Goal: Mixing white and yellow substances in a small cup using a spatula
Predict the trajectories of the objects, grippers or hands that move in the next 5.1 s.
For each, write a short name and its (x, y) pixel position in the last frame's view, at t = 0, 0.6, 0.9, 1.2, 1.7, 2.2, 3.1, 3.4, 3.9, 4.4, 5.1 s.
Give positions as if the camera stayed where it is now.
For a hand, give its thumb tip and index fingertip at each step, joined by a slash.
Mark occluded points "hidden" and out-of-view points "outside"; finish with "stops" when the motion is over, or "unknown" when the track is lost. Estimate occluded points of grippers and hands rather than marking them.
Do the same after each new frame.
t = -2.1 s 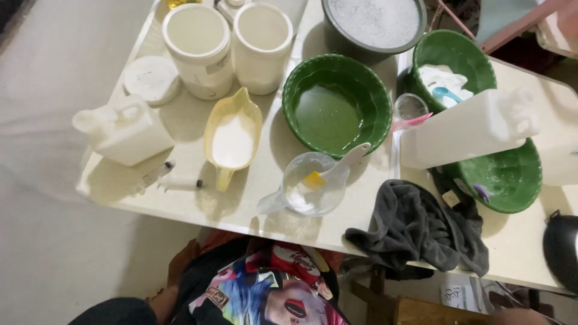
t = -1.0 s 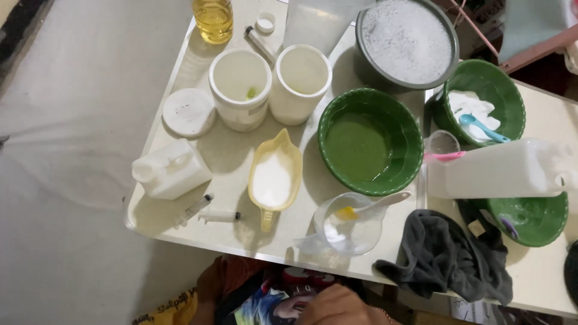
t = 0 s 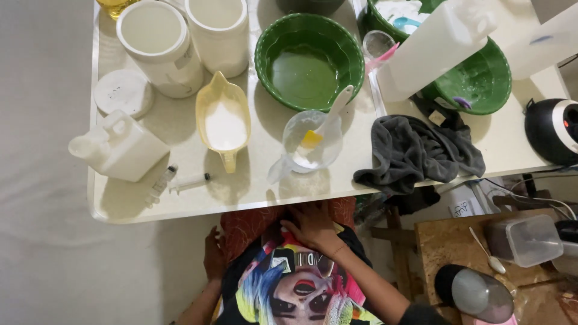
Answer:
clear plastic measuring cup: (312, 142) (312, 142) (313, 146) (345, 201) (350, 217) (351, 220) (349, 214) (346, 210) stops
white spatula with yellow tip: (327, 118) (327, 118) (330, 122) (380, 186) (369, 230) (371, 213) (373, 208) (370, 205) (361, 213) (367, 223) (356, 224)
left hand: (220, 237)/(215, 227) (314, 191)/(272, 158) (298, 156)/(285, 170) (301, 193)/(296, 211) (306, 208)/(300, 227) (309, 207)/(308, 228) (306, 207)/(305, 229) (303, 207)/(302, 228) (303, 209)/(303, 228) (296, 207)/(297, 227) (296, 205)/(298, 226)
right hand: (282, 222)/(293, 217) (296, 220)/(298, 209) (302, 227)/(300, 217) (407, 228)/(418, 200) (375, 236)/(373, 230) (374, 216)/(371, 221) (377, 213)/(374, 218) (374, 212)/(371, 218) (363, 216)/(362, 218) (373, 224)/(370, 226) (364, 225)/(363, 229)

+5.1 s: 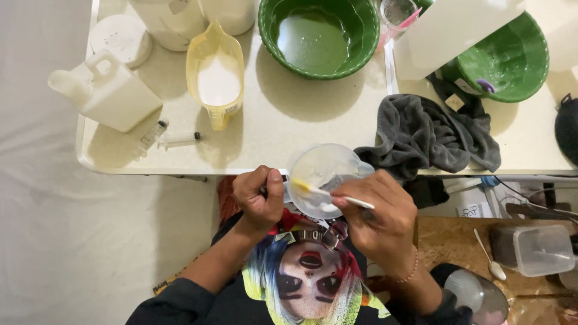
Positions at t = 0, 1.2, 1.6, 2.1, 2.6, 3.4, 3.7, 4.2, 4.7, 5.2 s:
clear plastic measuring cup: (326, 181) (320, 176) (326, 184) (325, 188) (334, 191) (323, 180) (328, 187) (337, 192) (318, 184) (327, 184)
white spatula with yellow tip: (331, 194) (328, 204) (323, 208) (352, 199) (335, 200) (342, 202) (346, 203) (341, 207) (341, 210) (343, 186)
left hand: (272, 170)/(273, 194) (267, 173)/(261, 197) (275, 177)/(270, 200) (272, 178)/(264, 203) (281, 181)/(273, 204) (273, 176)/(265, 201) (280, 182)/(269, 206) (288, 188)/(278, 208) (263, 178)/(251, 203) (274, 180)/(261, 205)
right hand: (335, 191)/(334, 196) (335, 200)/(333, 198) (320, 209)/(324, 209) (347, 200)/(349, 199) (328, 202)/(329, 199) (345, 200)/(344, 200) (344, 203)/(346, 203) (333, 209)/(336, 203) (343, 210)/(342, 208) (340, 194)/(340, 189)

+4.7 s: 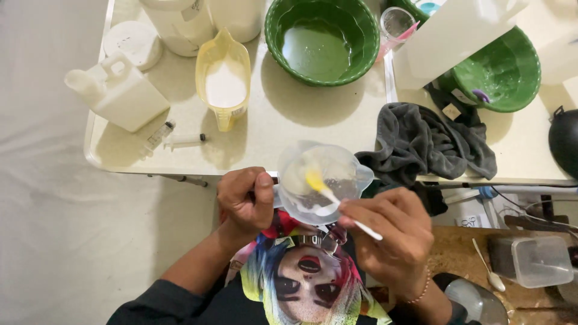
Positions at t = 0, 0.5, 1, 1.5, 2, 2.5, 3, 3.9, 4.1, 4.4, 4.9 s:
clear plastic measuring cup: (320, 182) (328, 183) (323, 177) (328, 184) (326, 179) (322, 180) (326, 178) (321, 177) (323, 176) (316, 175) (308, 170)
white spatula with yellow tip: (341, 207) (344, 184) (333, 203) (352, 183) (334, 203) (349, 188) (333, 189) (337, 197) (338, 179) (326, 195) (331, 158)
left hand: (267, 175)/(255, 200) (277, 178)/(264, 202) (271, 173)/(271, 197) (280, 181)/(276, 207) (276, 177)/(261, 202) (274, 176)/(261, 200) (276, 179)/(262, 203) (272, 180)/(263, 201) (276, 178)/(273, 202) (266, 175)/(265, 199) (253, 169)/(252, 197)
right hand: (343, 207)/(343, 205) (340, 191)/(341, 187) (335, 200)/(334, 202) (345, 187)/(342, 190) (341, 203)/(339, 199) (344, 192)/(347, 189) (331, 193)/(329, 191) (349, 209)/(355, 204) (347, 185)/(341, 185) (346, 199)/(339, 202) (342, 177)/(338, 174)

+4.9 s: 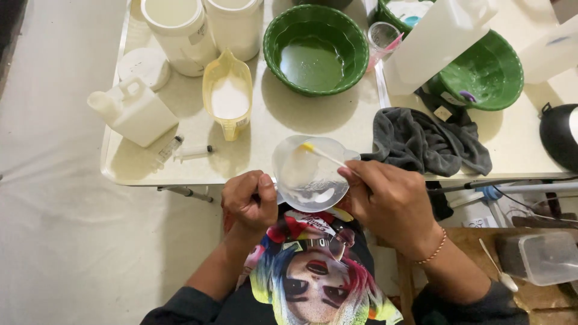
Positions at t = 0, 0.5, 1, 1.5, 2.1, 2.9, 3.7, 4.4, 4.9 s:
clear plastic measuring cup: (312, 173) (279, 181) (215, 180) (193, 192) (261, 187) (305, 164) (341, 163) (324, 163) (316, 162)
white spatula with yellow tip: (332, 160) (311, 192) (254, 166) (229, 178) (308, 181) (335, 147) (359, 180) (327, 159) (330, 149)
left hand: (261, 175)/(261, 202) (227, 170)/(230, 195) (154, 167)/(150, 198) (130, 172)/(126, 206) (195, 167)/(203, 189) (277, 185)/(260, 183) (328, 195)/(305, 194) (302, 187)/(285, 195) (291, 184)/(278, 195)
right hand: (344, 177)/(340, 174) (314, 192)/(324, 161) (353, 170)/(358, 174) (443, 139)/(414, 143) outside (344, 141)/(336, 108) (346, 189)/(341, 182) (335, 165)/(339, 157) (341, 160)/(356, 167)

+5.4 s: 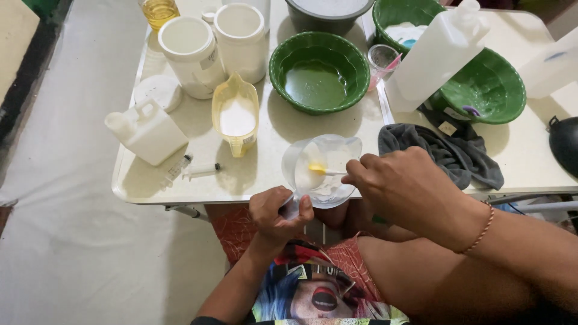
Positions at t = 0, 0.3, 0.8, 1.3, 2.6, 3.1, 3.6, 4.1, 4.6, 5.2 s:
clear plastic measuring cup: (322, 171) (329, 175) (325, 172) (326, 183) (320, 180) (316, 175) (318, 179) (323, 181) (313, 173) (314, 176)
white spatula with yellow tip: (336, 172) (325, 191) (320, 195) (325, 171) (319, 195) (328, 157) (331, 163) (321, 176) (322, 189) (326, 190)
left hand: (305, 196)/(292, 204) (309, 197)/(297, 203) (296, 197)/(286, 206) (291, 198)/(284, 212) (285, 201)/(279, 211) (285, 199)/(277, 212) (287, 199)/(278, 214) (290, 203)/(282, 215) (280, 199)/(275, 211) (281, 202)/(277, 210)
right hand: (352, 192)/(368, 185) (358, 204)/(357, 203) (322, 206)/(319, 199) (341, 189)/(333, 193) (325, 197)/(323, 198) (329, 174)/(330, 175) (334, 181)/(334, 182) (324, 183)/(323, 181) (330, 187)/(328, 193) (330, 190)/(330, 193)

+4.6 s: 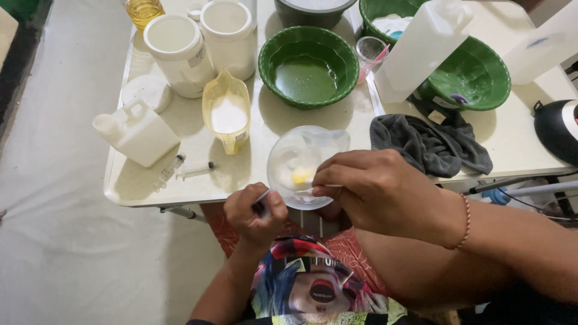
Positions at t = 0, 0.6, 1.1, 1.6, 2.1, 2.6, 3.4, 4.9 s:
clear plastic measuring cup: (306, 167) (307, 169) (318, 180) (320, 180) (318, 181) (315, 180) (314, 178) (325, 182)
white spatula with yellow tip: (316, 181) (320, 182) (326, 165) (318, 173) (329, 186) (315, 194) (314, 162) (321, 170)
left hand: (275, 194)/(271, 206) (276, 197)/(272, 205) (286, 204)/(280, 216) (288, 204)/(282, 214) (290, 200)/(279, 211) (294, 206)/(284, 214) (288, 204)/(279, 216) (293, 203)/(288, 213)
right hand: (324, 179)/(322, 185) (323, 182)/(324, 185) (328, 176)/(327, 180) (318, 185)/(318, 181) (338, 211)/(336, 203) (315, 204)/(313, 200) (319, 171)/(317, 166) (325, 176)/(323, 177)

